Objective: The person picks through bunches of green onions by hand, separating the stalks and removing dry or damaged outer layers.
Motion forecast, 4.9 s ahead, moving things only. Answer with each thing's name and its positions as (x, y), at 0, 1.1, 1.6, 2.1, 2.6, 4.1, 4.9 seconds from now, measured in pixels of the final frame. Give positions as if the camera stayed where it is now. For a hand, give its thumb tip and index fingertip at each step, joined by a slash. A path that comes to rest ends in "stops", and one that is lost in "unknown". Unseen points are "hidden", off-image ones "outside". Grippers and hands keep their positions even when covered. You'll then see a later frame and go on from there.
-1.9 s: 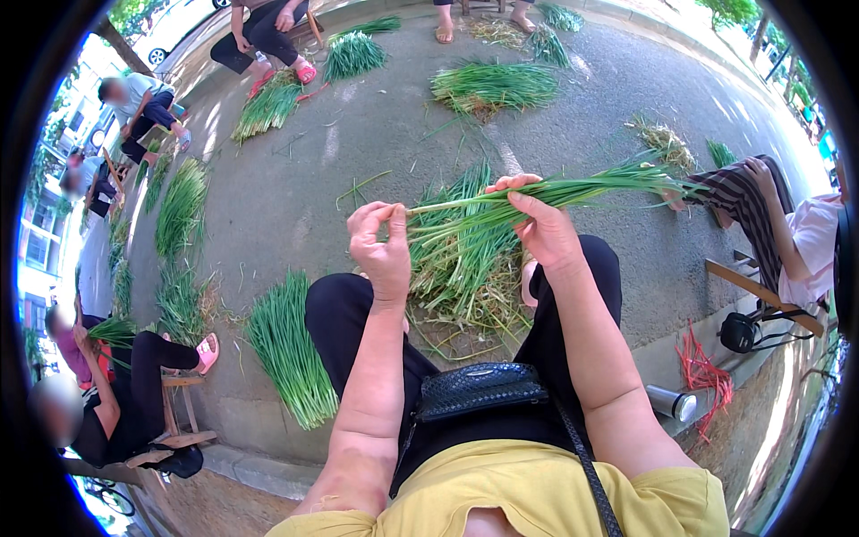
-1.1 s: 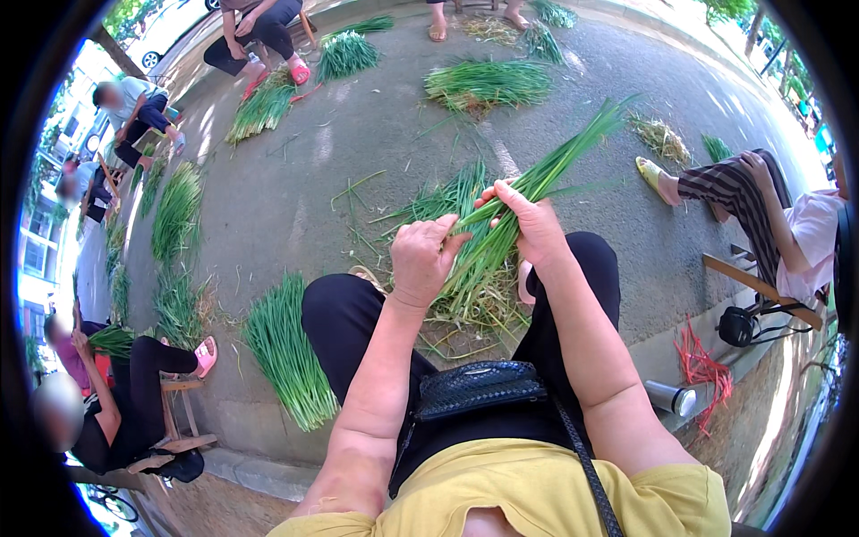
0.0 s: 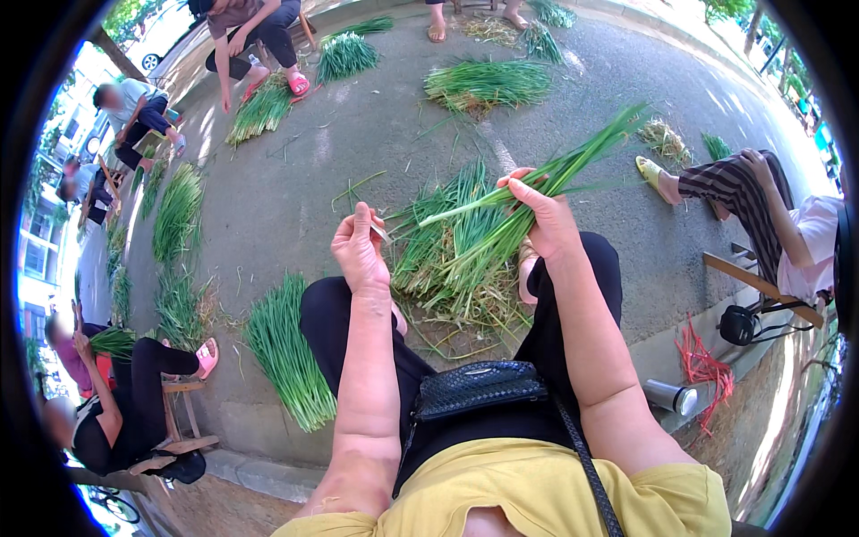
bunch of green onions: (533, 199) (536, 200) (534, 200) (515, 204) (526, 207) (532, 180) (507, 203)
left hand: (366, 206)/(371, 212) (438, 227)/(446, 234) (458, 244)/(460, 242) (439, 222)/(441, 226) (437, 227)/(441, 214) (463, 245)/(464, 233) (447, 225)/(450, 225)
right hand: (513, 181)/(515, 175) (510, 211)/(508, 192) (514, 204)/(512, 188) (498, 215)/(493, 195) (529, 169)/(517, 174) (499, 184)/(501, 181) (486, 206)/(489, 187)

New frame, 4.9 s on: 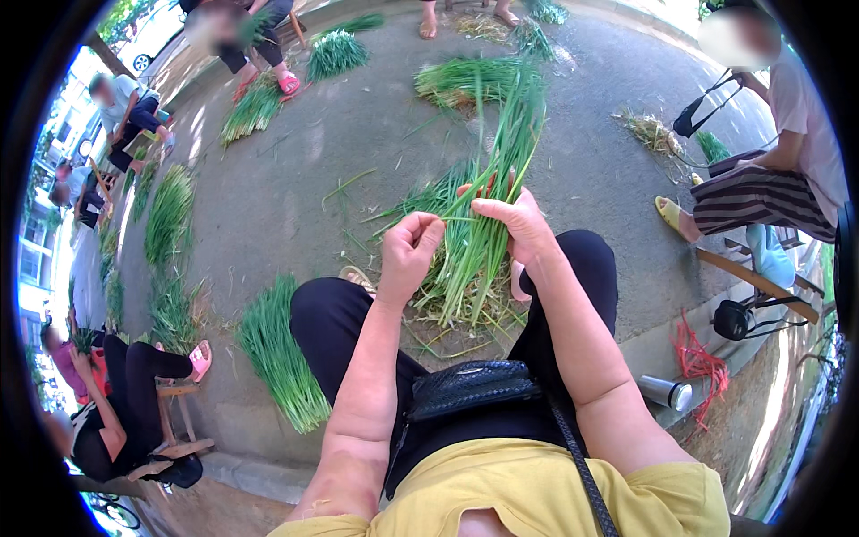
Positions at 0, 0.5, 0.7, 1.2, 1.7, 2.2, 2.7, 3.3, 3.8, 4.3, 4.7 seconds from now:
bunch of green onions: (497, 201) (489, 212) (497, 200) (525, 201) (477, 199) (478, 194) (478, 190) (510, 188) (494, 193) (485, 197) (461, 203)
left hand: (436, 225)/(439, 225) (397, 216)/(395, 201) (344, 213)/(336, 202) (319, 222)/(325, 221) (442, 231)/(442, 233) (437, 232)/(438, 232) (430, 231)/(432, 235) (423, 226)/(414, 211) (436, 229)/(443, 226) (432, 228)/(432, 222) (432, 233)/(433, 232)
right hand: (475, 205)/(478, 186) (478, 210)/(473, 182) (486, 203)/(484, 176) (505, 178)/(507, 182) (450, 210)/(458, 214) (451, 214)/(453, 213) (456, 212)/(457, 209) (483, 190)/(475, 188) (471, 194)/(469, 196) (461, 203)/(464, 203) (443, 222)/(444, 225)

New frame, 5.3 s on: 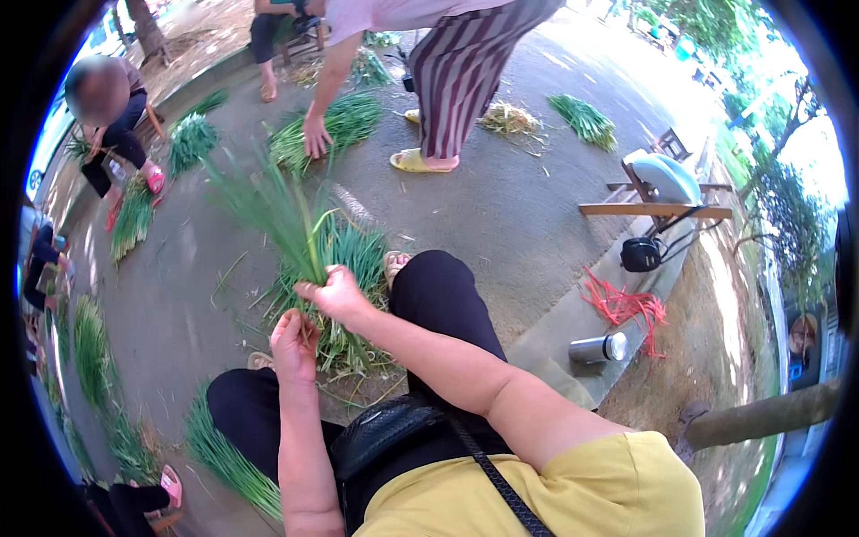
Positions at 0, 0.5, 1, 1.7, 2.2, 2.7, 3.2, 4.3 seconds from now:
bunch of green onions: (309, 262) (393, 223) (345, 253) (340, 263) (351, 257) (327, 292) (330, 291) (348, 280)
left hand: (294, 313)/(295, 312) (323, 301)/(323, 307) (329, 294)/(334, 296) (318, 321)/(302, 318) (329, 330)/(334, 334) (330, 336)/(313, 333) (335, 336)/(337, 331) (294, 329)/(302, 339)
right hand: (299, 286)/(306, 286) (368, 214)/(374, 214) (328, 270)/(331, 268) (319, 282)/(327, 282) (332, 280)/(342, 284) (316, 308)/(325, 304) (323, 324)/(328, 319) (335, 296)/(342, 295)

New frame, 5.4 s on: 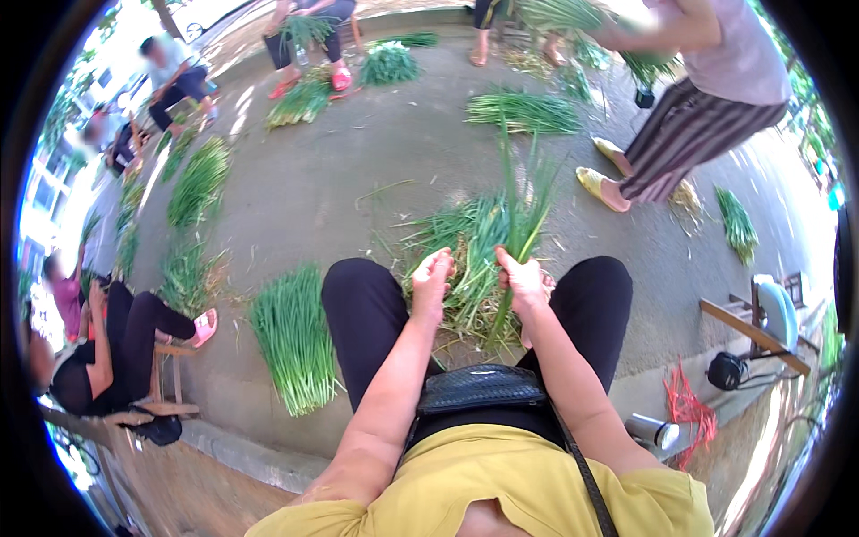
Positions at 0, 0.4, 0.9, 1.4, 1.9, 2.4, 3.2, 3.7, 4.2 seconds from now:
bunch of green onions: (518, 248) (510, 246) (486, 247) (508, 248) (504, 244) (517, 239) (532, 252) (523, 246) (523, 243)
left hand: (446, 257)/(449, 253) (469, 267)/(481, 281) (471, 279)/(472, 283) (478, 287)/(484, 285) (484, 277)/(489, 285) (470, 279)/(467, 289) (342, 313)/(308, 307) (319, 402)/(309, 402) (311, 395)/(297, 398)
right hand: (497, 249)/(499, 254) (492, 251)/(490, 248) (468, 269)/(469, 270) (484, 257)/(491, 267) (488, 263)/(491, 259) (496, 253)/(498, 251) (516, 250)/(518, 253) (507, 247)/(511, 253) (504, 250)/(506, 245)

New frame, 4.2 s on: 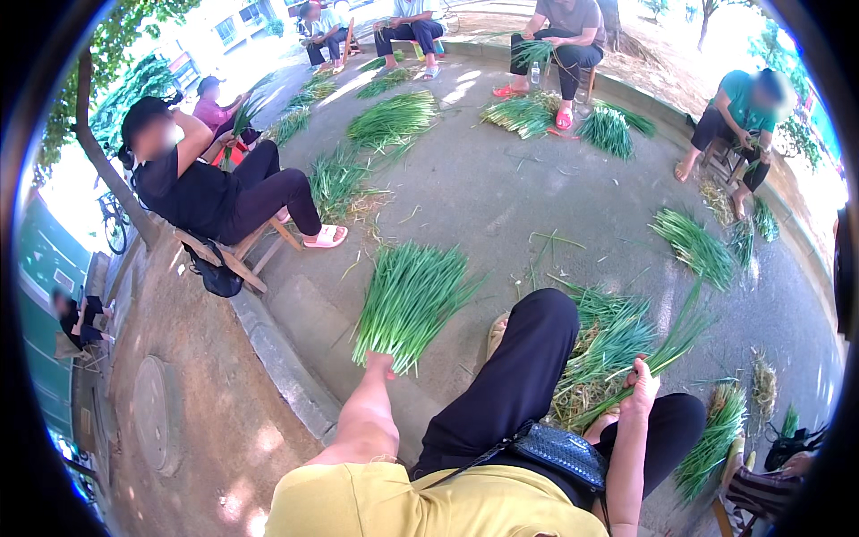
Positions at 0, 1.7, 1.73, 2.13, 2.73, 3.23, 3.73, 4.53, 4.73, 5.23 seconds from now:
bunch of green onions: (655, 362) (629, 342) (624, 345) (635, 349) (647, 357) (647, 357) (647, 355) (637, 348) stops
left hand: (389, 360)/(372, 353) (611, 360)/(610, 364) (611, 358)/(611, 362) (609, 351)/(606, 359) (593, 333)/(587, 341) (612, 344)/(614, 332) (606, 355)/(599, 367) (610, 350)/(609, 361) (604, 354)/(602, 364) (596, 351)/(593, 362)
right hand: (640, 360)/(642, 356) (616, 359)/(615, 362) (615, 360)/(615, 362) (615, 351)/(614, 354) (638, 347)/(634, 350) (637, 347)/(633, 351) (631, 348)/(630, 354) (621, 347)/(615, 346) stops

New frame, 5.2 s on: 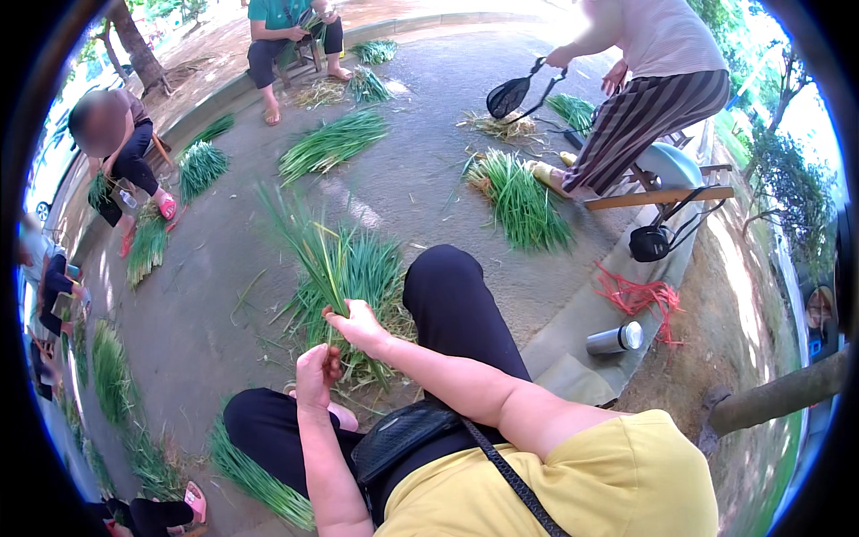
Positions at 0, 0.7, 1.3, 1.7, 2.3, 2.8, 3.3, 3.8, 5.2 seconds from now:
bunch of green onions: (336, 298) (338, 290) (337, 293) (335, 295) (329, 304) (329, 305) (328, 301) (345, 291) (355, 297)
left hand: (325, 344)/(335, 351) (314, 339)/(320, 340) (316, 340)/(321, 342) (317, 340)/(323, 342) (332, 339)/(339, 342) (333, 337)/(338, 343) (330, 336)/(336, 341) (335, 342)/(343, 352) (326, 340)/(336, 329)
right hand: (328, 317)/(328, 316) (330, 313)/(329, 312) (328, 318)/(327, 316) (328, 319)/(327, 315) (325, 332)/(327, 327) (325, 327)/(328, 328) (324, 326)/(326, 325) (334, 305)/(338, 309) (350, 264)/(328, 274)

